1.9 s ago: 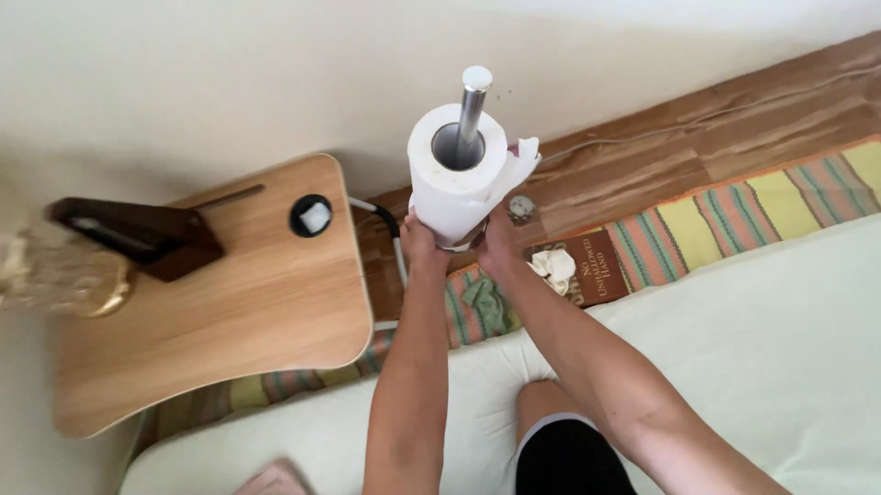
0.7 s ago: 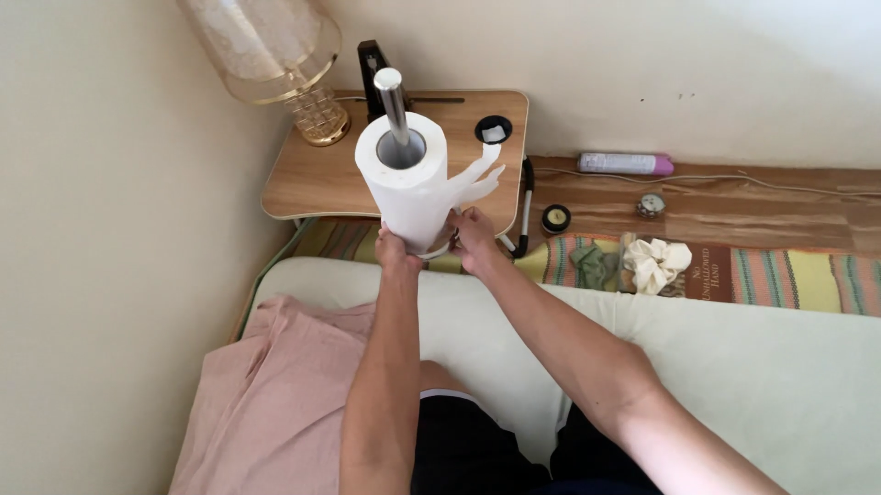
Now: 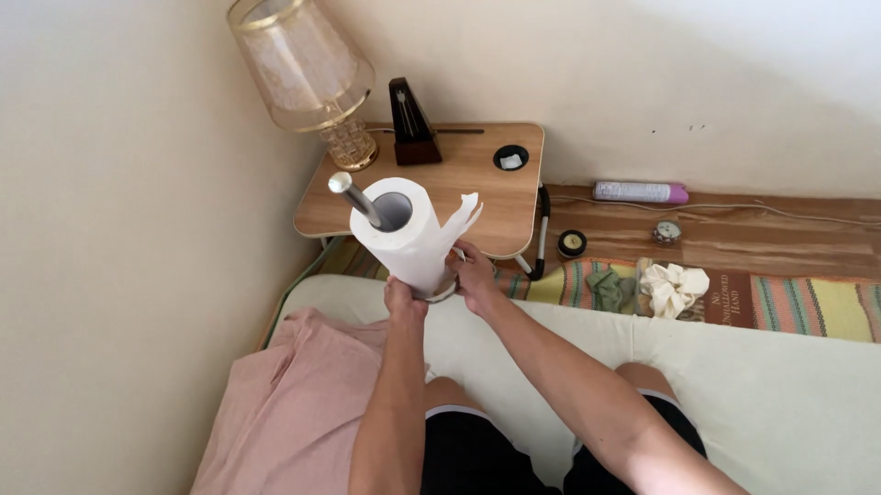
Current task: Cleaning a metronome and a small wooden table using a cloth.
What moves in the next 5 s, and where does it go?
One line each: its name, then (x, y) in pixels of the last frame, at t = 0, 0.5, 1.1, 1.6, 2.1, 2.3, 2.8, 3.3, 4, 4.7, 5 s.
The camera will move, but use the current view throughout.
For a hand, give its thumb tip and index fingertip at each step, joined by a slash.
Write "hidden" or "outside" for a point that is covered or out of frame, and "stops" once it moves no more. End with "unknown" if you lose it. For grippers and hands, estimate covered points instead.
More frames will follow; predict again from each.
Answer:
paper towel roll on metal holder: (407, 245) (431, 215) (447, 195) (412, 193) (411, 154) (421, 143) (415, 141) (375, 146) (420, 130) (461, 102) (463, 94)
left hand: (394, 269)/(401, 259) (410, 244)/(418, 234) (418, 233)/(427, 227) (401, 237)/(410, 235) (404, 202)/(414, 202) (415, 198)/(422, 202) (412, 197)/(421, 198) (374, 206)/(382, 203) (413, 185)/(420, 185) (447, 165)/(456, 167) (454, 164)/(467, 167)
right hand: (447, 258)/(450, 242) (468, 233)/(468, 220) (484, 223)/(485, 210) (458, 223)/(460, 211) (453, 196)/(456, 187) (460, 185)/(461, 180) (454, 183)/(457, 178) (404, 207)/(410, 185) (438, 200)/(459, 169) (475, 176)/(499, 141) (481, 169)/(504, 139)

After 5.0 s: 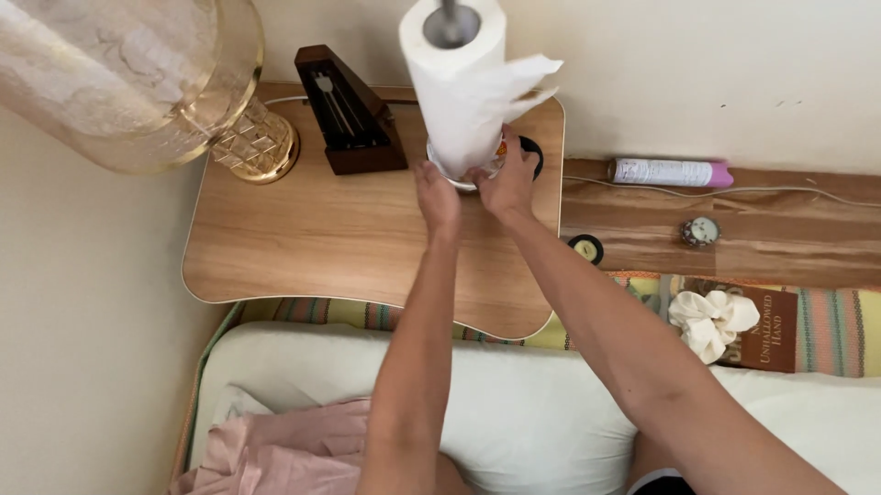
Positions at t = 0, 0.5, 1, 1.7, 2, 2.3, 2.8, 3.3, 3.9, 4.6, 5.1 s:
paper towel roll on metal holder: (458, 89) (458, 87) (463, 79) (510, 75) (526, 87) (521, 77) (492, 99) stops
dark wooden metronome: (350, 118) (350, 118) (350, 118) (350, 118) (350, 118) (350, 118) (350, 118) (350, 118) (350, 118) (350, 118) (331, 119)
left hand: (425, 164)/(444, 161) (446, 166)/(430, 153) (463, 191)/(434, 157) (496, 198)/(480, 158) (501, 200)/(481, 162) (496, 203)/(481, 164) (499, 204)/(491, 179) (518, 202)/(505, 175) (475, 239)/(458, 219) (399, 183)/(372, 172) (400, 155)/(302, 147)
right hand: (471, 176)/(508, 124) (469, 182)/(511, 125) (493, 178)/(514, 141) (522, 163)/(527, 148) (528, 166)/(527, 160) (527, 180)/(522, 151) (536, 192)/(536, 148) (553, 210)/(555, 146) (510, 258)/(518, 199) (440, 186)/(442, 127) (426, 193)/(424, 128)

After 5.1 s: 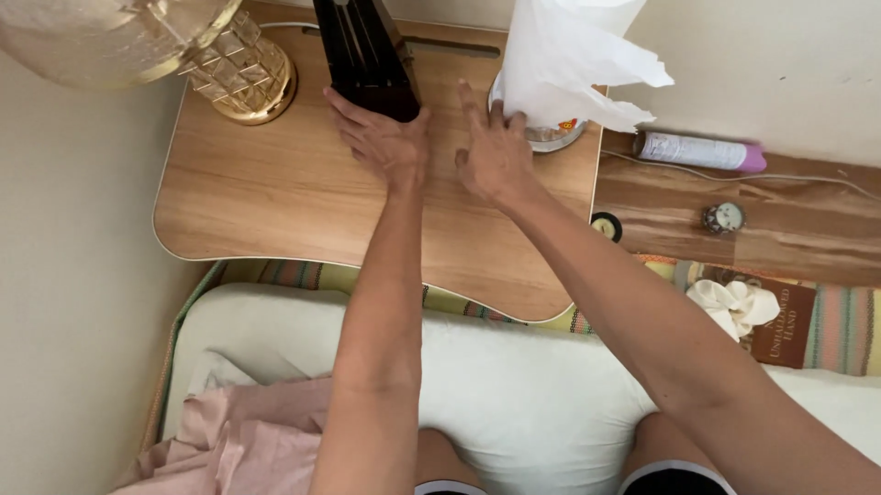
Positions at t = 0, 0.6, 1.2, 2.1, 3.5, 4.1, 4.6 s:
dark wooden metronome: (368, 55) (391, 64) (387, 71) stops
left hand: (431, 111)/(321, 92) (440, 121)/(336, 86) (483, 166)/(456, 143) (660, 203)/(650, 197) (574, 236)/(557, 220) (568, 230)/(552, 223) (573, 238)/(549, 221)
right hand: (460, 157)/(466, 80) (463, 169)/(465, 92) (559, 197)/(558, 151) (705, 242)/(714, 189) (608, 246)/(619, 211) (597, 246)/(611, 218) (605, 250)/(604, 216)

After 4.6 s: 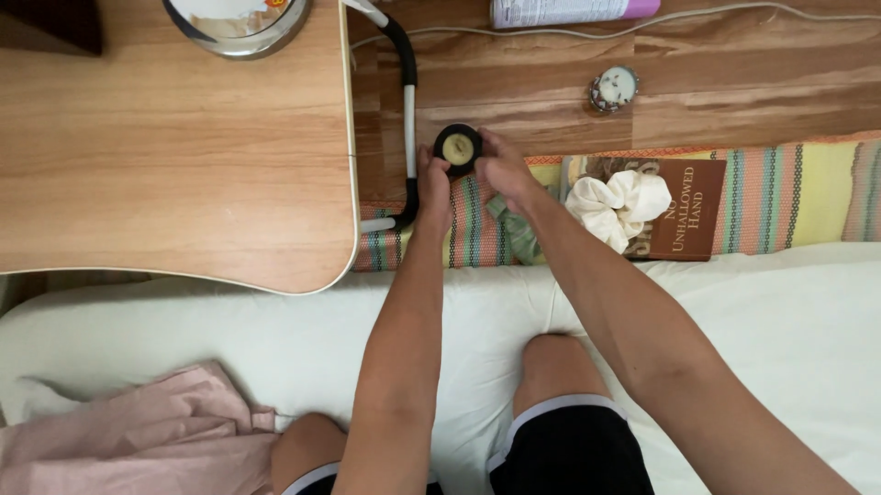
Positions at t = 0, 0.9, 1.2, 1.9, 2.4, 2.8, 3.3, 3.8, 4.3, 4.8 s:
small jar with black and yellow lid: (458, 148) (480, 161) (481, 178) (301, 273) (286, 273) (290, 266) (290, 271) (296, 265) (299, 266) (304, 258)
left hand: (446, 164)/(426, 144) (441, 173)/(433, 148) (437, 194)/(429, 156) (293, 266)/(258, 215) (295, 277)/(234, 231) (321, 273)/(225, 233) (318, 266)/(231, 230) (319, 273)/(245, 221) (319, 284)/(245, 222) (325, 271)/(256, 213)
right hand: (479, 175)/(480, 127) (514, 171)/(501, 129) (513, 172)/(498, 127) (332, 275)/(331, 201) (313, 287)/(337, 207) (326, 282)/(345, 207) (330, 289)/(345, 208) (331, 293)/(343, 212) (333, 290)/(351, 208) (333, 290)/(354, 207)

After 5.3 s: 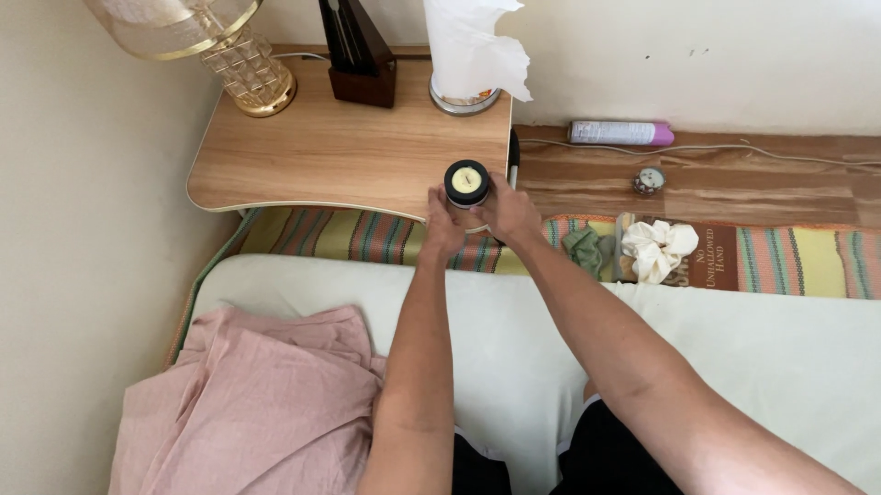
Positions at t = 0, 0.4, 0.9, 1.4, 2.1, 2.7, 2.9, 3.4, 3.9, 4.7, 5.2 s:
small jar with black and yellow lid: (467, 183) (467, 182) (451, 177) (424, 188) (407, 179) (370, 171) (359, 167) (336, 154) (306, 135) (289, 115) (278, 127)
left hand: (452, 226)/(432, 184) (459, 222)/(436, 186) (453, 230)/(423, 189) (447, 209)/(402, 192) (437, 203)/(399, 186) (412, 198)/(373, 185) (401, 196)/(366, 184) (382, 184)/(344, 173) (355, 167)/(319, 158) (334, 148)/(299, 139) (337, 154)/(329, 152)
right hand: (470, 212)/(489, 175) (471, 210)/(492, 182) (467, 209)/(480, 176) (479, 223)/(456, 188) (442, 207)/(454, 199) (441, 209)/(421, 176) (437, 210)/(415, 168) (401, 201)/(402, 166) (403, 198)/(372, 150) (385, 201)/(362, 144) (386, 201)/(365, 144)

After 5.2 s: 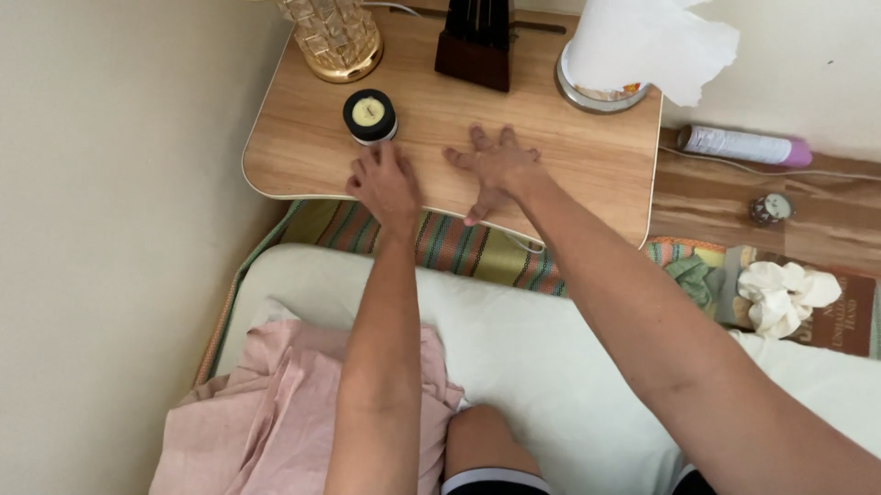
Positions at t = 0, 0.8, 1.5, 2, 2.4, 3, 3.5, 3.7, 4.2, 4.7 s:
left hand: (404, 155)/(394, 151) (419, 172)/(412, 134) (508, 173)/(553, 158) (556, 257)/(667, 228) (627, 309)/(701, 254) (642, 299)/(590, 227) (563, 324)/(512, 279) (562, 285)/(532, 252) (578, 242)/(521, 209) (736, 307)/(778, 284)
right hand: (471, 228)/(445, 149) (459, 231)/(448, 156) (704, 162)/(678, 146) outside outside (755, 328)/(776, 252) (649, 406)/(664, 307) (644, 345)/(672, 252) (711, 273)/(789, 167) (833, 236)/outside

